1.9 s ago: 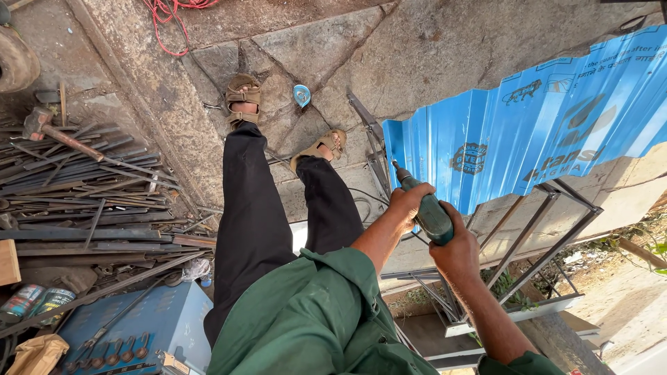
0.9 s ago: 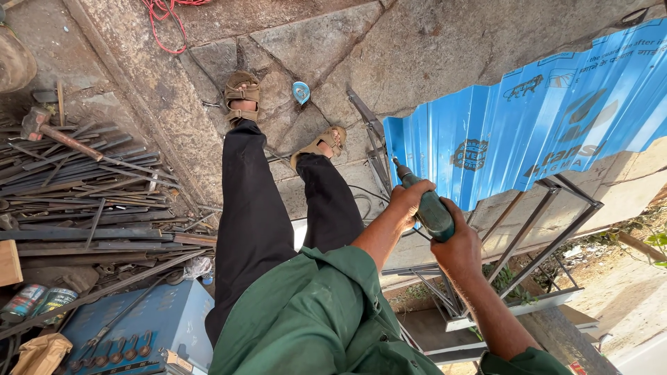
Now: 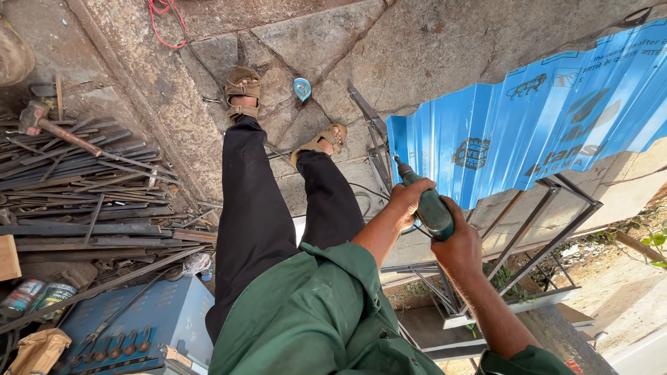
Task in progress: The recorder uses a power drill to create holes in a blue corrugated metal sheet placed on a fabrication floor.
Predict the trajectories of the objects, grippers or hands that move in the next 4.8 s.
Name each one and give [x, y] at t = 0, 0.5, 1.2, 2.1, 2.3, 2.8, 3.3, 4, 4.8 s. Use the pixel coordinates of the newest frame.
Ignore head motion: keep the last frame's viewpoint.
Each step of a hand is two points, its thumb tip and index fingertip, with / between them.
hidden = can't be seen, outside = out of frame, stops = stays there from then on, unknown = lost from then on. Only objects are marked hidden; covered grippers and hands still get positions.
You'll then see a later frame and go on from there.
green power drill: [429, 204] [429, 204] [428, 203] [424, 206] [426, 206] [420, 208] [416, 210] [413, 216] [424, 207]
left hand: [432, 183]/[425, 189] [431, 182]/[426, 188] [430, 181]/[427, 187] [427, 184]/[422, 184] [435, 182]/[415, 185] [432, 188]/[418, 189] [427, 191]/[412, 190] [423, 200]/[408, 199] [433, 187]/[423, 192]
right hand: [435, 236]/[445, 196] [436, 236]/[444, 195] [437, 235]/[442, 194] [435, 240]/[438, 197] [425, 236]/[437, 196] [416, 232]/[437, 196] [414, 240]/[429, 200] [407, 242]/[431, 208] [435, 240]/[443, 196]

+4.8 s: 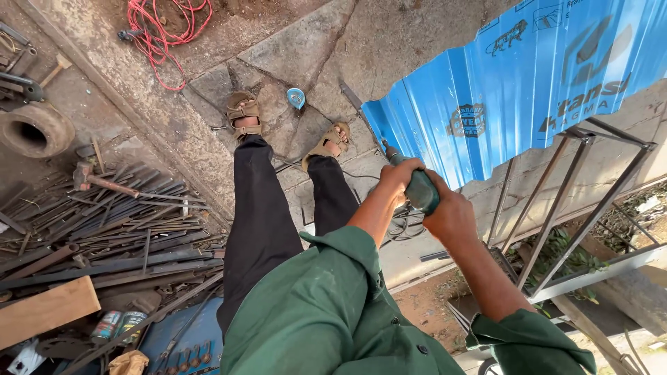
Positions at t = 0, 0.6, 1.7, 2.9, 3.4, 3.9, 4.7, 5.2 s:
green power drill: [415, 183] [414, 182] [404, 183] [401, 172] [404, 171] [401, 167] [404, 161] [400, 161]
left hand: [421, 162]/[416, 169] [418, 160]/[416, 166] [442, 217]/[442, 192] [450, 204]/[442, 192] [452, 195]/[444, 187] [433, 186]/[425, 183] [431, 181]/[425, 177] [423, 177]/[418, 172]
right hand: [429, 214]/[428, 168] [430, 212]/[426, 166] [422, 215]/[424, 207] [398, 209]/[416, 195] [404, 212]/[432, 193] [403, 211]/[422, 198] [415, 201]/[429, 170] [415, 196]/[426, 164]

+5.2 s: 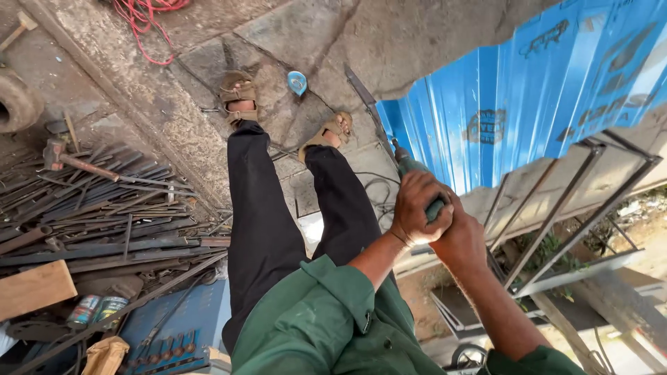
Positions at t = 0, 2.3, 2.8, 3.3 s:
green power drill: [419, 181] hidden hidden [309, 19]
left hand: [447, 206]/[441, 198] outside unknown

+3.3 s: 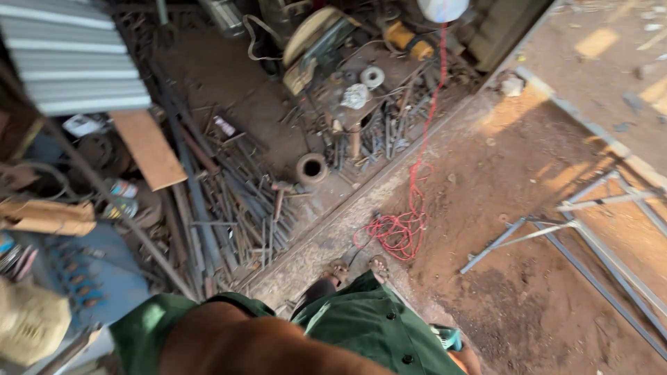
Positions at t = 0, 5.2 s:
left hand: outside/[232, 334] [358, 95]/[358, 94]

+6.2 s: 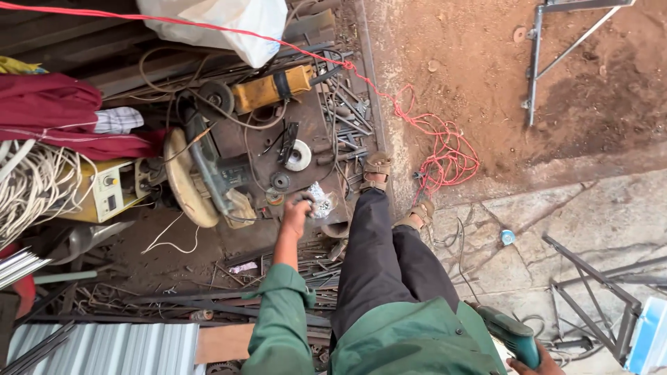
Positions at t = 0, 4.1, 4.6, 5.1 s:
green power drill: [511, 332] outside outside outside
handful of metal screws: [308, 202] hidden outside outside
right hand: [508, 358]/[529, 338] outside outside outside

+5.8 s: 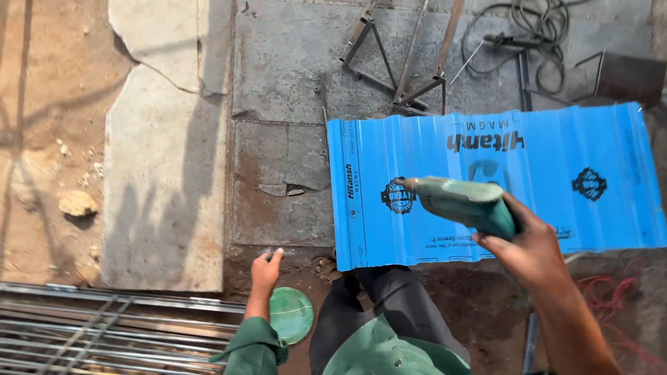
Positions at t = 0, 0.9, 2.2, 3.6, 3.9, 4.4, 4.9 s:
green power drill: [464, 204] [380, 126] [378, 120] [366, 110] [383, 118] [409, 144] [400, 139]
blue corrugated metal sheet: [495, 182] [457, 173] [431, 156] [413, 116] stops
handful of metal screws: [270, 254] hidden hidden [340, 146] [344, 154] [349, 144] [351, 146]
left hand: [281, 252]/[278, 256] [337, 152]/[325, 156] [341, 151]/[333, 151] [345, 141]/[347, 143] [343, 148]/[347, 143] [344, 133]/[348, 136] [345, 135]/[353, 136]
right hand: [478, 236]/[495, 191] [384, 140]/[397, 112] [380, 128]/[391, 116] [370, 122]/[380, 99] [386, 132]/[394, 111] [416, 156]/[428, 141] [403, 155]/[410, 129]

